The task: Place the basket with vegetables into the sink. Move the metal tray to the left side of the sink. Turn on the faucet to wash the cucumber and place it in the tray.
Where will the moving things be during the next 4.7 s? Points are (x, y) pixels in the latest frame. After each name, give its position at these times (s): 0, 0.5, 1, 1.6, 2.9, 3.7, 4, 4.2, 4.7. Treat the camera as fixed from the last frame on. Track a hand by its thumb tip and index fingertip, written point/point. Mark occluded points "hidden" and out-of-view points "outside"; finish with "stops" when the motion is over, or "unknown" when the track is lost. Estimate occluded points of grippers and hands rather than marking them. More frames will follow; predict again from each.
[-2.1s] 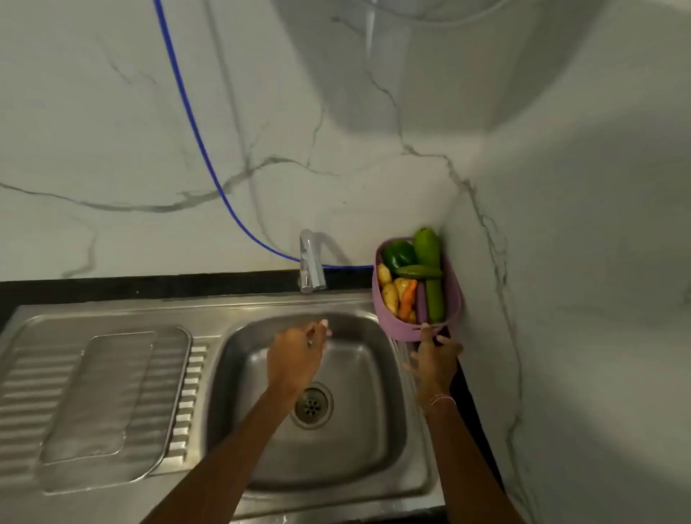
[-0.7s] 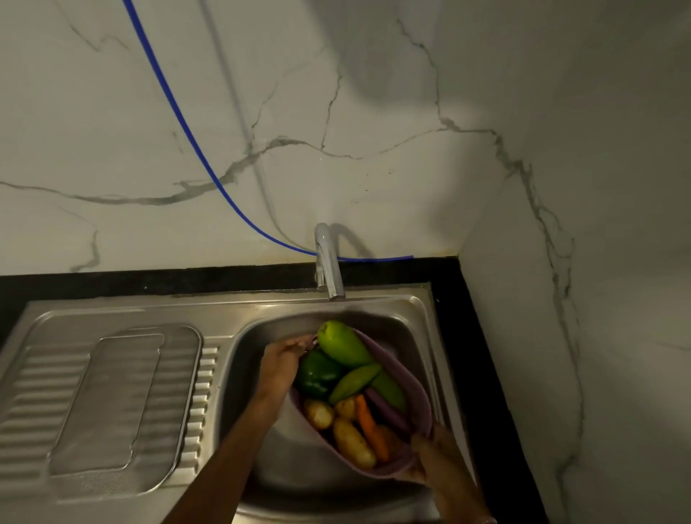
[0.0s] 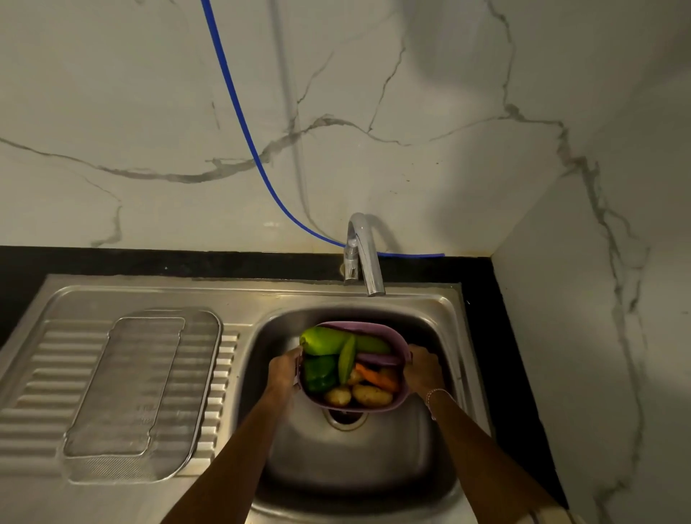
metal mesh tray: (142, 393) (142, 393) (142, 393) (138, 400) (143, 407) (149, 414) stops
left hand: (302, 351)/(309, 353) (297, 359)/(304, 352) (85, 379)/(91, 361) (58, 379)/(82, 400) (76, 405)/(79, 372) (303, 373)/(297, 356) (304, 371)/(296, 358) (304, 378)/(296, 365) (313, 369)/(306, 357)
right hand: (410, 362)/(401, 361) (406, 351)/(410, 336) (236, 374)/(230, 370) (189, 367)/(205, 370) (218, 395)/(198, 395) (370, 371)/(372, 375) (369, 372)/(373, 377) (368, 378)/(375, 389) (370, 372)/(371, 379)

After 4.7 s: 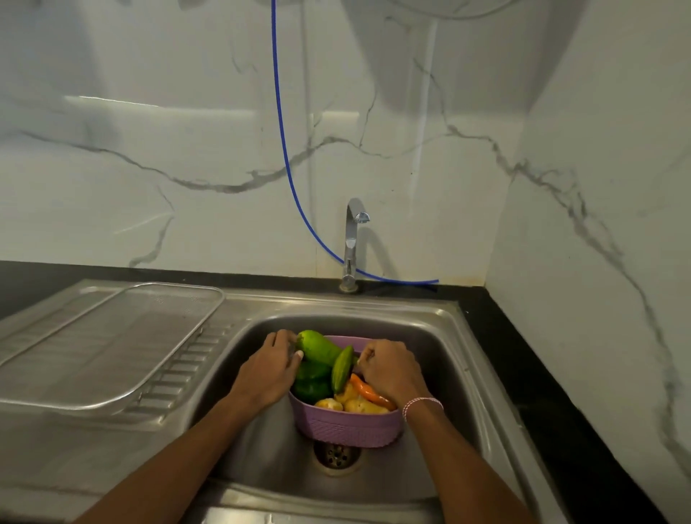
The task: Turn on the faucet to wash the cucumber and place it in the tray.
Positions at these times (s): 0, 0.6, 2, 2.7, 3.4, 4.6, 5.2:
small dark green cucumber: (342, 368) (342, 368) (342, 368) (342, 368) (328, 380) (356, 323) (355, 323)
left hand: (301, 350)/(296, 342) (305, 338)/(300, 328) (294, 375)/(294, 347) (278, 366)/(286, 358) (281, 361)/(281, 359) (351, 331)/(353, 327) (347, 336)/(357, 321)
right hand: (364, 355)/(365, 370) (373, 356)/(372, 356) (345, 281)/(353, 267) (357, 306)/(331, 273) (328, 360)/(335, 362) (350, 322)/(352, 308) (355, 315)/(353, 301)

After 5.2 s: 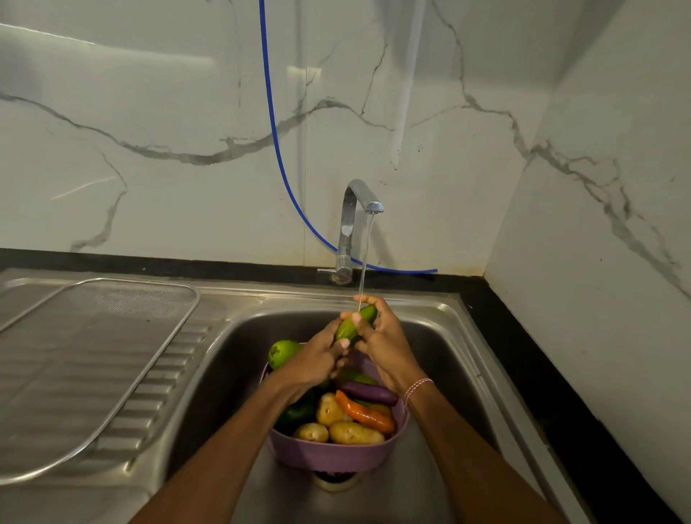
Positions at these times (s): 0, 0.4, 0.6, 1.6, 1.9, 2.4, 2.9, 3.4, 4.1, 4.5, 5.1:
small dark green cucumber: (355, 324) (344, 326) (341, 329) (355, 325) (357, 327) (361, 329) (346, 328) (345, 331) (298, 328) (109, 330) (59, 388)
left hand: (347, 340)/(358, 322) (327, 308)/(341, 343) (320, 313)/(336, 343) (369, 337)/(366, 345) (351, 311)/(357, 352) (363, 339)/(376, 349) (358, 329)/(361, 338) (337, 347)/(340, 310) (307, 330)/(304, 318) (121, 351)/(119, 317) (13, 379)/outside
right hand: (355, 316)/(353, 300) (344, 321)/(342, 310) (335, 335)/(340, 316) (365, 302)/(362, 305) (368, 300)/(359, 309) (380, 304)/(373, 302) (360, 310)/(352, 307) (369, 319)/(364, 309) (331, 330)/(325, 321) (284, 341)/(272, 334) (216, 352)/(208, 351)

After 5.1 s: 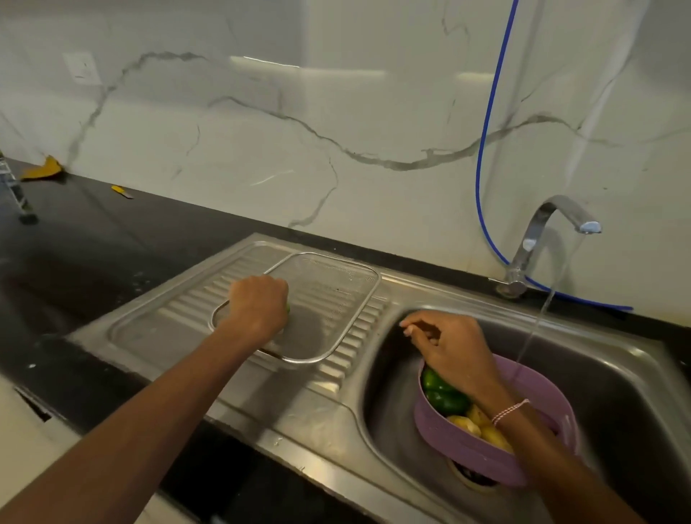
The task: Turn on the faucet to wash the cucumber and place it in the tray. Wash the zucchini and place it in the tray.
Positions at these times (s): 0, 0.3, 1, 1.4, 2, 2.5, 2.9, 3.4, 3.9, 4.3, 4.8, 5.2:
small dark green cucumber: (303, 318) (285, 333) stops
large light green zucchini: (435, 373) (435, 373) (474, 362) (522, 343) (481, 350) (449, 354) (447, 359) (452, 348) (451, 351) (468, 360) (482, 365) (458, 357)
left hand: (281, 305)/(271, 300) (414, 296)/(412, 287) (477, 365)/(469, 326) (554, 341)/(527, 293) (497, 377)/(482, 327) (492, 366)/(497, 314) (489, 367)/(482, 323) (521, 367)/(504, 312) (526, 373)/(510, 322) (548, 358)/(504, 338) (542, 392)/(509, 347) (519, 375)/(494, 337)
right hand: (409, 326)/(401, 323) (511, 376)/(503, 382) (485, 378)/(495, 358) (513, 341)/(565, 299) (538, 308)/(543, 315) (546, 319)/(524, 320) (508, 319)/(510, 320) (536, 312)/(514, 321) (539, 318)/(529, 323) (532, 313)/(520, 319) (546, 327)/(513, 333) (500, 320)/(510, 320)

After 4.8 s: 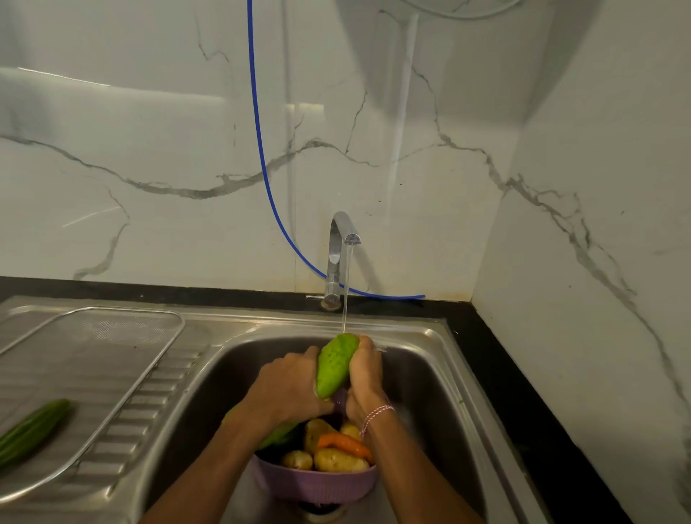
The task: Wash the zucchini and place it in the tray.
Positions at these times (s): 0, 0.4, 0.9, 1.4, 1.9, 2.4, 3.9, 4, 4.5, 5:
large light green zucchini: (318, 384) (289, 385) (294, 383) (317, 385) (307, 397) (335, 384) (338, 373) (335, 366) (343, 373) (340, 364)
left hand: (350, 401)/(324, 362) (332, 390)/(312, 356) (332, 396)/(327, 341) (346, 390)/(332, 330) (337, 381)/(320, 357) (348, 411)/(331, 369) (346, 413)/(328, 359) (344, 409)/(328, 363) (353, 407)/(337, 363) (336, 346)/(330, 362)
right hand: (358, 332)/(339, 344) (309, 339)/(321, 335) (361, 339)/(348, 352) (337, 324)/(341, 333) (322, 331)/(322, 334) (361, 327)/(378, 339) (342, 328)/(345, 334) (331, 329)/(331, 336) (342, 333)/(337, 346) (325, 335)/(324, 349)

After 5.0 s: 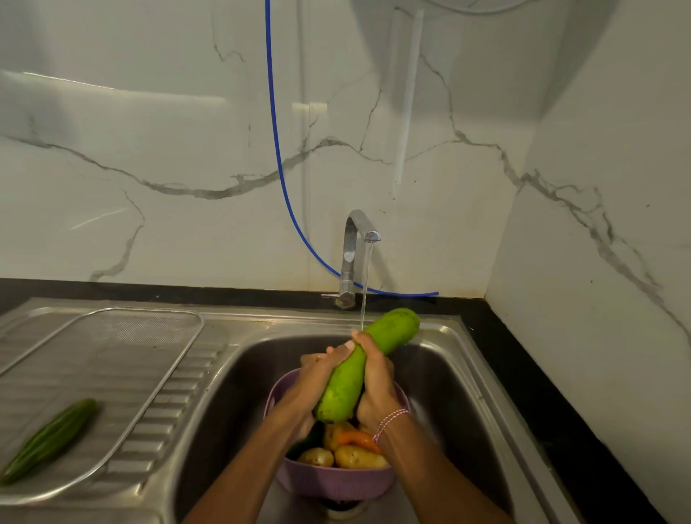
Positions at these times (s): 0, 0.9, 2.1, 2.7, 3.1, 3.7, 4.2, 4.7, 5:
large light green zucchini: (360, 362) (370, 348) (369, 331) (351, 326) (326, 336) (311, 331) (300, 334) (307, 334) (312, 321)
left hand: (356, 344)/(348, 360) (350, 344)/(335, 366) (327, 335)/(329, 354) (322, 315)/(336, 325) (341, 327)/(337, 334) (337, 331)/(329, 330) (326, 316)/(326, 329) (337, 326)/(326, 326) (346, 317)/(322, 312)
right hand: (344, 333)/(342, 347) (346, 341)/(351, 348) (334, 342)/(338, 345) (319, 356)/(343, 336) (320, 383)/(328, 366) (329, 376)/(344, 350) (318, 358)/(338, 317) (368, 325)/(358, 340) (376, 329)/(358, 336)

